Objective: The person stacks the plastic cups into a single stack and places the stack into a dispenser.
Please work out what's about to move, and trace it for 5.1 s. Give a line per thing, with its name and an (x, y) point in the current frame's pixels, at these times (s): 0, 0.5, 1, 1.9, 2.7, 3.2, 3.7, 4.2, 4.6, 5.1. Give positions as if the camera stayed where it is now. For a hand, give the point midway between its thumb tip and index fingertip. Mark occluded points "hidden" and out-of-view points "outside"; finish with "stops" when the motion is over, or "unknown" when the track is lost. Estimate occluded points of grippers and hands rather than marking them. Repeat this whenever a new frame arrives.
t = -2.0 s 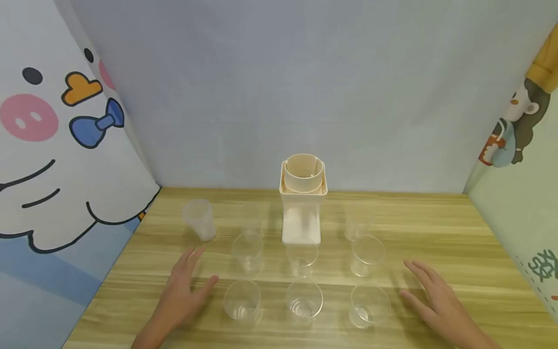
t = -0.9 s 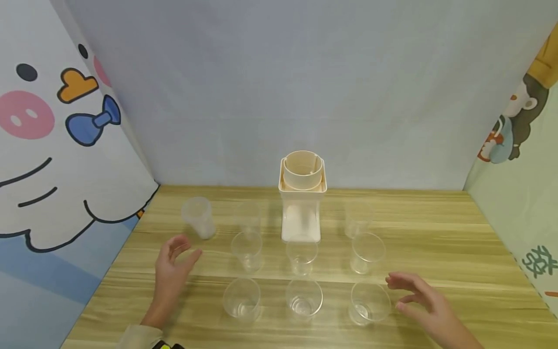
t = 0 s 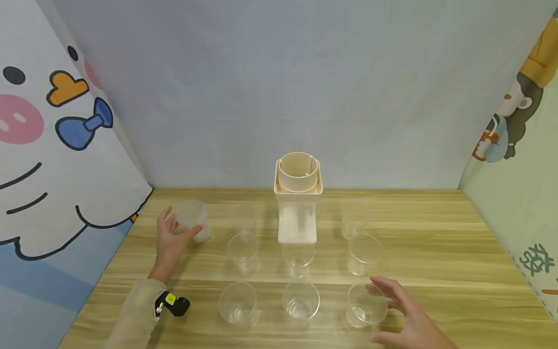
stack of translucent plastic cups: (194, 220) (201, 223) (204, 234) (207, 245) (206, 252) stops
clear plastic cup: (366, 305) (366, 306) (367, 305) (368, 301) (361, 294) (349, 284) (329, 271) (309, 263) (300, 259) (286, 255)
left hand: (188, 213) (200, 216) (203, 228) (208, 239) (207, 246) stops
right hand: (362, 298) (355, 294) (356, 293) (359, 290) (352, 283) (337, 274) (319, 261) (304, 254) (293, 249) (279, 246)

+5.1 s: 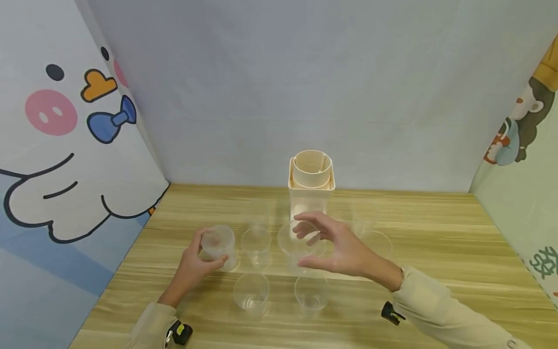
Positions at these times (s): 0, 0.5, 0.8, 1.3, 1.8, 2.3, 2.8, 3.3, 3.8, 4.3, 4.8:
clear plastic cup: (299, 245) (281, 238) (269, 232) (256, 225) (242, 222) (227, 219) (217, 220) (215, 226) (216, 234) (216, 239) (219, 242)
right hand: (292, 236) (276, 230) (265, 226) (253, 216) (239, 215) (226, 211) (216, 212) (214, 214) (216, 224) (217, 228) (219, 233)

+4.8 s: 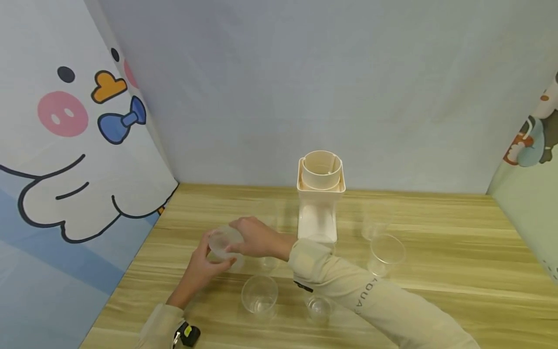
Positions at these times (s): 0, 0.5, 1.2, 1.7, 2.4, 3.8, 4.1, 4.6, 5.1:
right hand: (227, 235) (233, 230) (252, 223) (265, 231) (281, 242) (302, 266) (305, 273) (308, 284) (310, 290)

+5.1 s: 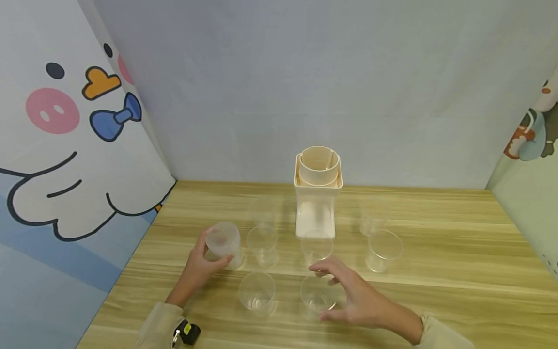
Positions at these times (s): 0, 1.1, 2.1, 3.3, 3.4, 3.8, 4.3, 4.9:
clear plastic cup: (317, 295) (315, 297) (311, 296) (306, 297) (305, 297) (303, 295) (299, 289) (291, 276)
right hand: (307, 286) (308, 288) (305, 288) (299, 286) (299, 286) (297, 284) (294, 278) (286, 267)

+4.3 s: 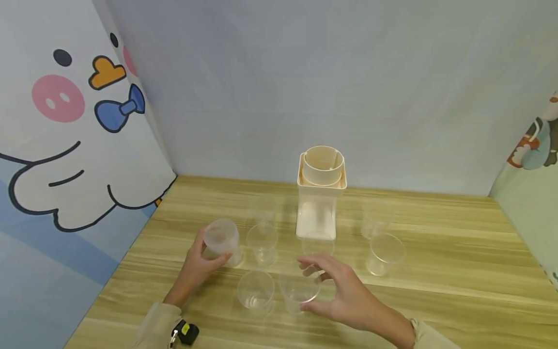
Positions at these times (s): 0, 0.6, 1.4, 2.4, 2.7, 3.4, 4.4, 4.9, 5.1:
clear plastic cup: (299, 288) (291, 274) (280, 260) (261, 240) (253, 234) (234, 221) (215, 219) (215, 231) (218, 235)
right hand: (294, 277) (286, 266) (279, 252) (258, 232) (252, 227) (236, 213) (214, 208) (216, 218) (220, 223)

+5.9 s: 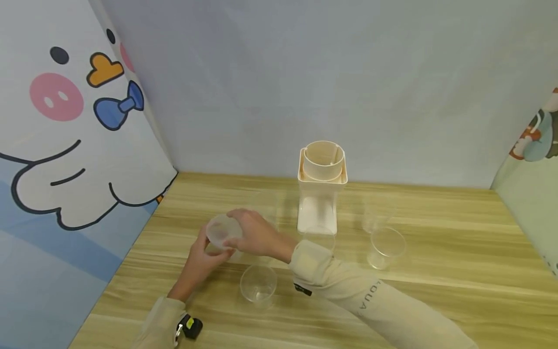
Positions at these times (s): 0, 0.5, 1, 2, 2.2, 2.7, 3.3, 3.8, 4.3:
right hand: (226, 224) (230, 224) (238, 235) (257, 267) (260, 272) (259, 280) (255, 284) (252, 282) (251, 280)

